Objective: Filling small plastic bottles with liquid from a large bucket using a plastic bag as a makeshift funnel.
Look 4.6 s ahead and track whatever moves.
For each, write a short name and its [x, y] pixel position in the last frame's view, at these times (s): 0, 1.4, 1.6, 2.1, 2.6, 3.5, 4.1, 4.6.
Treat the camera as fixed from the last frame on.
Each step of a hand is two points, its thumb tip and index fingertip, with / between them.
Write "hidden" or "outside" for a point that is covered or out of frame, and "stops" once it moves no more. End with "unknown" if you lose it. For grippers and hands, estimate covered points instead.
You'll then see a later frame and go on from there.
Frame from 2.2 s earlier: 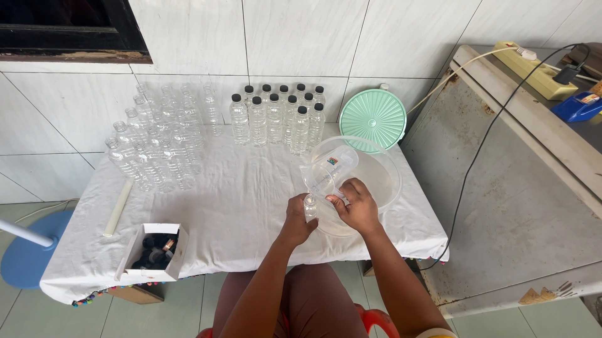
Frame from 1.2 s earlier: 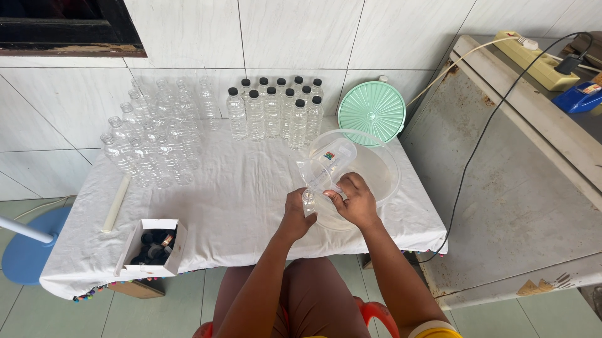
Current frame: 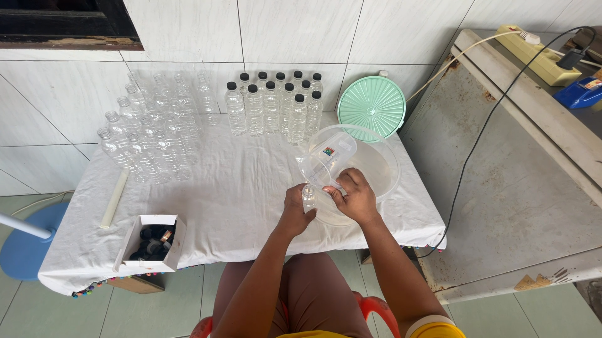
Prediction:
clear plastic measuring jug: [326, 159] [326, 159] [326, 159] [325, 159] [335, 159] [339, 164] [332, 160] [330, 162]
right hand: [326, 186]/[338, 184] [325, 186]/[337, 185] [325, 186]/[337, 185] [325, 187]/[336, 185] [332, 177]/[344, 175] [335, 174]/[346, 172] [335, 175]/[346, 175] [332, 178]/[344, 179]

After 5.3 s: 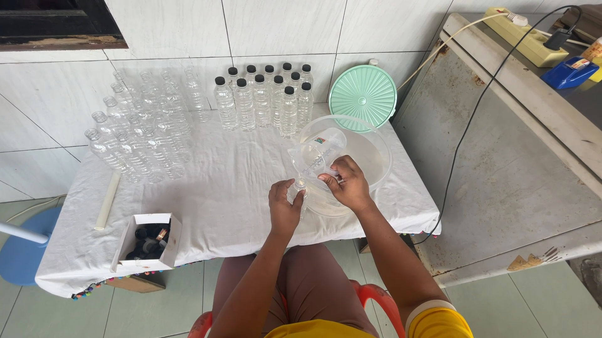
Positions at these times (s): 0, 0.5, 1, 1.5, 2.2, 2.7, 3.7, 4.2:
left hand: [302, 190]/[293, 180] [309, 204]/[296, 191] [311, 209]/[299, 192] [312, 210]/[299, 193] [307, 211]/[292, 192] [304, 207]/[286, 186] stops

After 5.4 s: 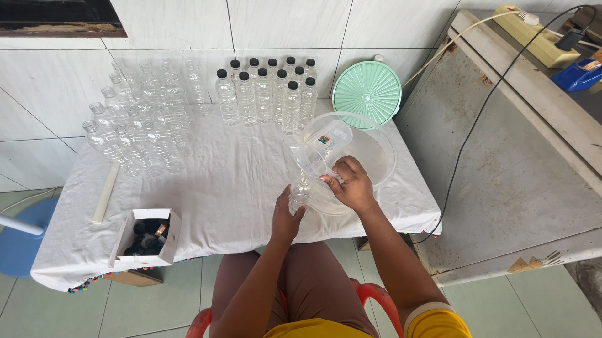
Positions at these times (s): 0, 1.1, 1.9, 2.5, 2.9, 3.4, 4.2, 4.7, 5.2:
clear plastic measuring jug: [322, 148] [321, 149] [321, 148] [319, 149] [327, 147] [343, 152] [336, 149] [327, 148] [325, 148]
left hand: [306, 206]/[288, 185] [306, 206]/[289, 185] [306, 206]/[289, 185] [315, 204]/[290, 178] [315, 195]/[298, 174] stops
right hand: [321, 174]/[334, 173] [321, 176]/[334, 174] [320, 176]/[333, 174] [320, 177]/[332, 174] [326, 168]/[339, 167] [335, 160]/[343, 157] [334, 158]/[346, 157] [329, 164]/[341, 163] [326, 167]/[338, 166]

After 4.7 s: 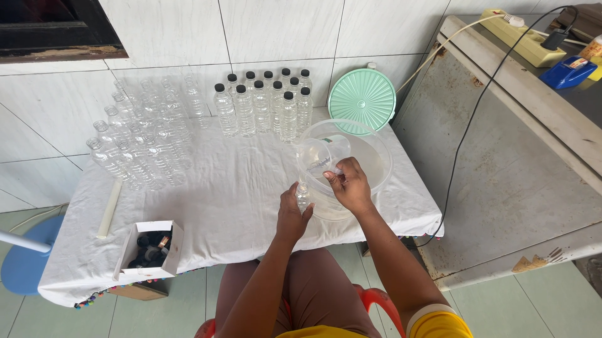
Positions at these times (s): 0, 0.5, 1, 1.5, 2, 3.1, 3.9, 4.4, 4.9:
right hand: [325, 170]/[337, 170] [322, 174]/[334, 172] [321, 176]/[333, 174] [320, 179]/[332, 177] stops

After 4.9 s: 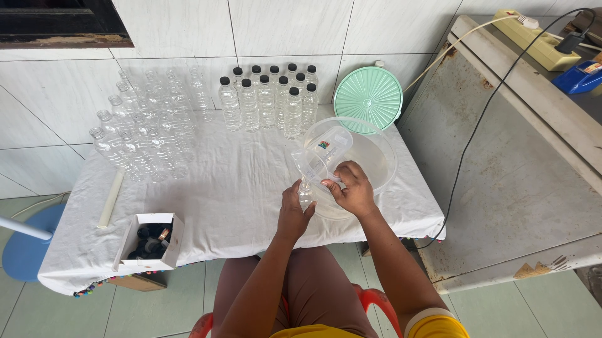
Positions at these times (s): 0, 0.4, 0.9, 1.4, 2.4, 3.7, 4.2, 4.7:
clear plastic measuring jug: [322, 154] [322, 154] [322, 154] [322, 154] [321, 154] [337, 159] [337, 158] [330, 155]
right hand: [324, 178]/[336, 178] [323, 179]/[336, 177] [323, 179]/[335, 178] [323, 180]/[334, 178] [322, 180]/[333, 179] [336, 168]/[343, 164] stops

